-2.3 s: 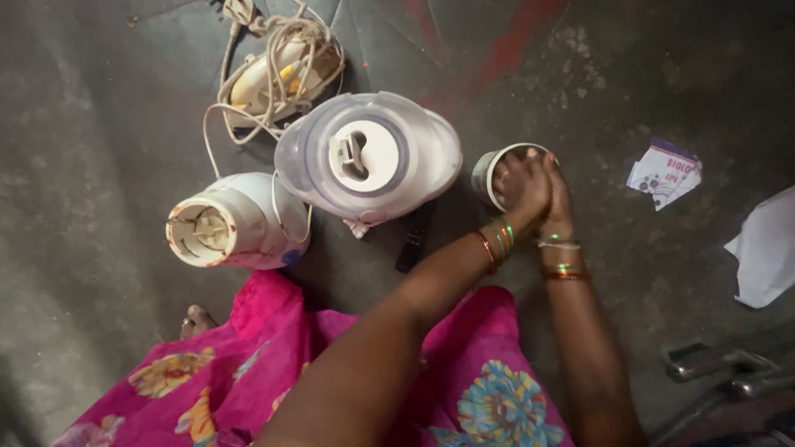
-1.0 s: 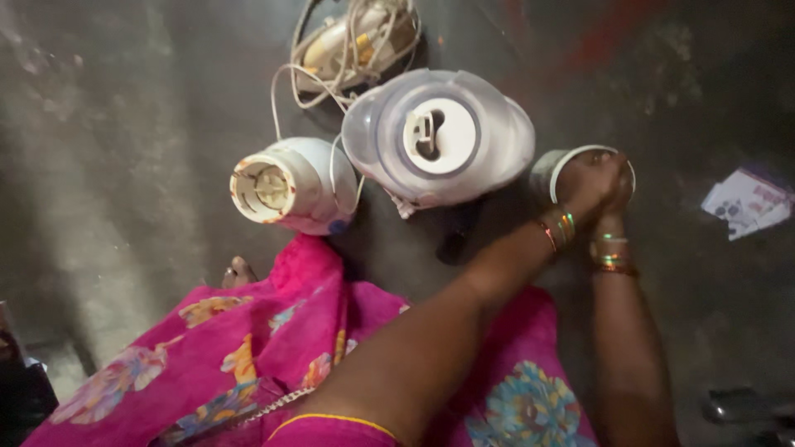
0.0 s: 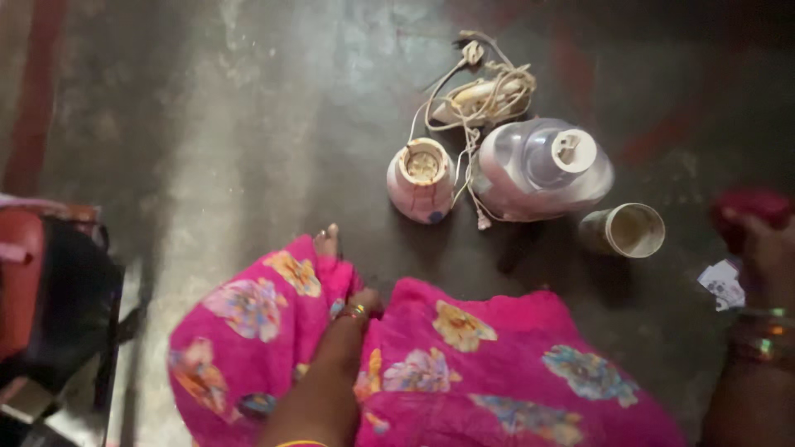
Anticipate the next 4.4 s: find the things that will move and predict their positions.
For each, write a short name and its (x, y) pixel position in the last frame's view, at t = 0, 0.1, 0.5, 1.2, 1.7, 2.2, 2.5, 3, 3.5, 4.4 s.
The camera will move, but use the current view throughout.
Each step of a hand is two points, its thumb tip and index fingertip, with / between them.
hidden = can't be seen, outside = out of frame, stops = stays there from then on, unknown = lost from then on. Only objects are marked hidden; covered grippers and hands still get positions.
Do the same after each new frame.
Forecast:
white mixer grinder base with blue knob: (421, 181) (421, 181) (423, 202) (419, 174) (385, 128) (388, 131) (389, 128) (391, 125) (392, 151) (401, 175)
dark red cleaning cloth: (750, 216) (717, 207) (512, 237) (454, 231) (452, 162) (379, 99) (393, 107) (386, 112) (376, 139) (373, 128)
left hand: (390, 309)/(379, 293) (401, 282)/(384, 261) (433, 208)/(392, 150) (413, 176)/(399, 159) (364, 98)/(349, 101) (372, 81)/(375, 83) (390, 72)/(397, 74) (384, 56)/(388, 67) (379, 71)/(383, 81) (395, 88)/(386, 111)
right hand: (726, 225)/(765, 208) (708, 215)/(737, 197) (518, 212)/(512, 210) (461, 216)/(454, 213) (462, 149)/(452, 147) (372, 113)/(377, 100) (388, 120)/(383, 104) (384, 126)/(378, 112) (379, 153)/(370, 132) (375, 135)/(367, 125)

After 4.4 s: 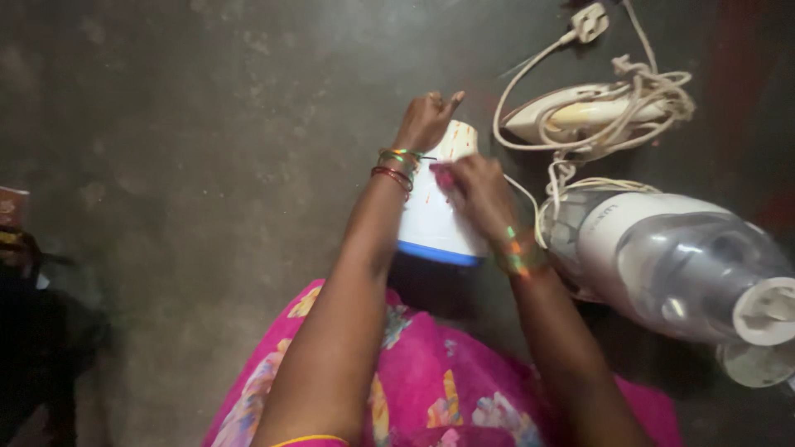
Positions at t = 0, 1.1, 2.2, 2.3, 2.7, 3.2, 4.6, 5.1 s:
white mixer grinder base with blue knob: (442, 196) (427, 183) (443, 173) (444, 184) (443, 177) (446, 207) (460, 198) (462, 196)
dark red cleaning cloth: (443, 176) (461, 176) (435, 169) (419, 142) (427, 184) (480, 192) (464, 265) (487, 212)
left hand: (464, 91)/(440, 117) (405, 170)/(384, 128) (434, 206)/(400, 149) (435, 219)/(396, 159) (434, 220)/(395, 160) (441, 270)/(416, 221) (448, 247)/(449, 200) (460, 250)/(470, 199)
right hand: (444, 186)/(435, 170) (458, 200)/(470, 172) (441, 184)/(447, 152) (423, 152)/(422, 130) (435, 198)/(434, 175) (472, 206)/(479, 189) (466, 278)/(466, 256) (487, 231)/(489, 201)

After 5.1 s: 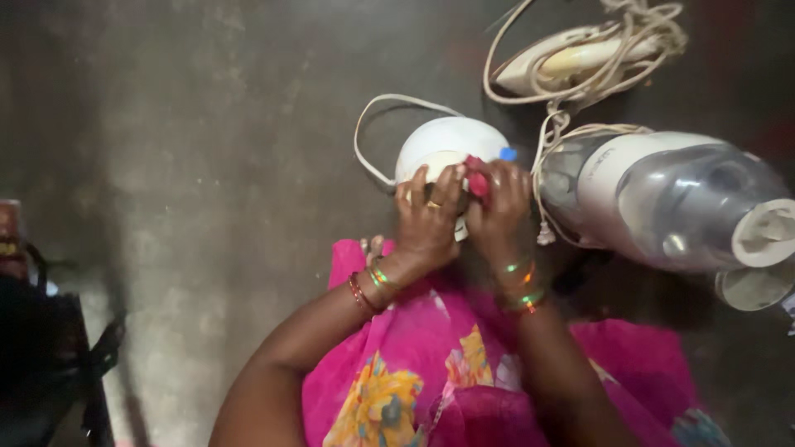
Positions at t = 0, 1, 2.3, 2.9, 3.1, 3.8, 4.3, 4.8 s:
white mixer grinder base with blue knob: (452, 165) (449, 187) (448, 178) (456, 190) (450, 198) (453, 198) (447, 167) (446, 161)
dark red cleaning cloth: (477, 179) (485, 167) (470, 162) (466, 188) (482, 182) (531, 225) (454, 182) (466, 177)
left hand: (455, 220)/(460, 167) (444, 249)/(456, 204) (453, 218)/(445, 162) (452, 201)/(451, 153) (466, 209)/(451, 162) (436, 221)/(419, 150) (436, 197)/(403, 136) (433, 189)/(392, 131)
right hand: (478, 198)/(478, 167) (484, 180)/(487, 164) (465, 159)/(467, 151) (463, 179)/(467, 168) (481, 172)/(484, 168) (546, 225)/(545, 207) (449, 207)/(459, 184) (463, 197)/(469, 176)

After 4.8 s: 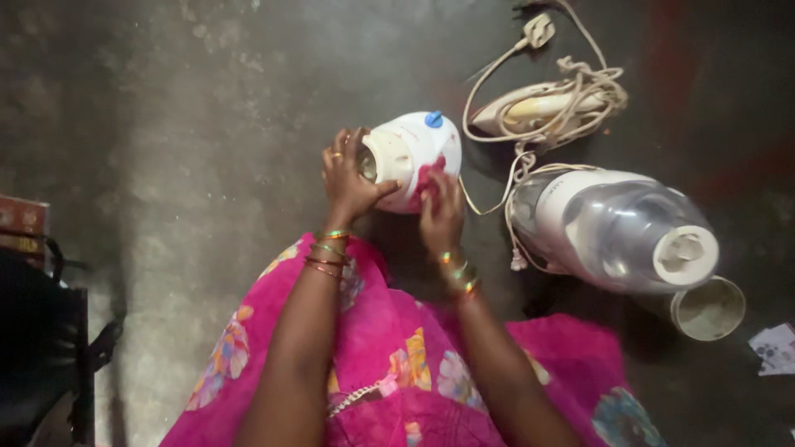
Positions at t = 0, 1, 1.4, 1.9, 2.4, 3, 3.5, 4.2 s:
dark red cleaning cloth: (430, 178) (465, 151) (464, 158) (457, 173) (451, 175) (466, 189) (426, 139) (434, 165)
left hand: (399, 186)/(365, 131) (394, 191)/(363, 137) (394, 191)/(362, 134) (396, 185)/(365, 128) (415, 185)/(385, 126) (413, 186)/(382, 128) (413, 200)/(393, 145) (410, 193)/(384, 138)
right hand: (427, 196)/(433, 178) (453, 154)/(464, 139) (454, 160)/(460, 148) (450, 173)/(459, 164) (440, 176)/(450, 167) (451, 183)/(461, 175) (419, 142)/(416, 128) (421, 174)/(428, 158)

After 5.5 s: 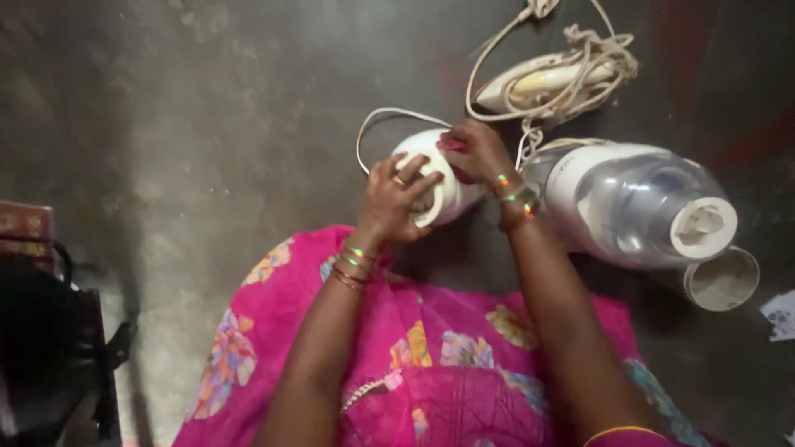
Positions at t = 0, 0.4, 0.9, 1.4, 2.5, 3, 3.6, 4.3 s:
white mixer grinder base with blue knob: (436, 176) (433, 171) (445, 167) (445, 166) (444, 161) (445, 175) (453, 156) (455, 161)
dark red cleaning cloth: (451, 145) (455, 146) (466, 168) (441, 193) (448, 185) (446, 138) (479, 153) (474, 154)
left hand: (427, 225)/(442, 176) (418, 214)/(417, 163) (445, 204)/(431, 136) (435, 189)/(410, 130) (437, 194)/(410, 141) (443, 218)/(450, 168) (453, 199)/(460, 146) (443, 201)/(442, 141)
right hand: (443, 150)/(446, 142) (438, 151)/(450, 142) (454, 164)/(461, 143) (436, 197)/(443, 181) (455, 180)/(456, 168) (441, 139)/(445, 131) (476, 160)/(476, 151) (464, 146)/(480, 153)

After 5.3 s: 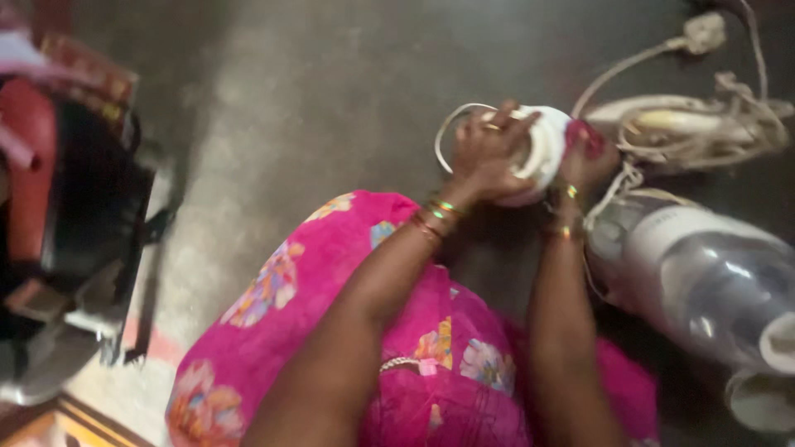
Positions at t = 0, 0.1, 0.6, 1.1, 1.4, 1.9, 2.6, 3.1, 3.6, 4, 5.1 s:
white mixer grinder base with blue knob: (529, 153) (533, 148) (555, 130) (536, 120) (541, 119) (551, 119) (550, 123) (564, 121) (554, 121) (562, 121) (570, 126)
dark red cleaning cloth: (584, 137) (572, 149) (625, 144) (564, 147) (598, 106) (594, 129) (601, 134) (555, 131) (574, 120) (564, 134) (621, 145)
left hand: (535, 174)/(535, 111) (543, 171)/(540, 104) (564, 137)/(535, 74) (556, 110)/(517, 59) (553, 116)/(516, 64) (532, 135)/(499, 85) (542, 139)/(506, 89) (549, 165)/(523, 106) (551, 165)/(527, 109) (546, 164)/(526, 109) (548, 158)/(520, 87)
right hand: (578, 127)/(579, 126) (573, 145)/(587, 140) (619, 139)/(639, 123) (552, 169)/(570, 143) (596, 116)/(599, 109) (579, 149)/(587, 139) (587, 151)/(593, 145) (564, 149)/(571, 119) (565, 127)/(574, 119) (555, 130)/(563, 122) (617, 161)/(634, 142)

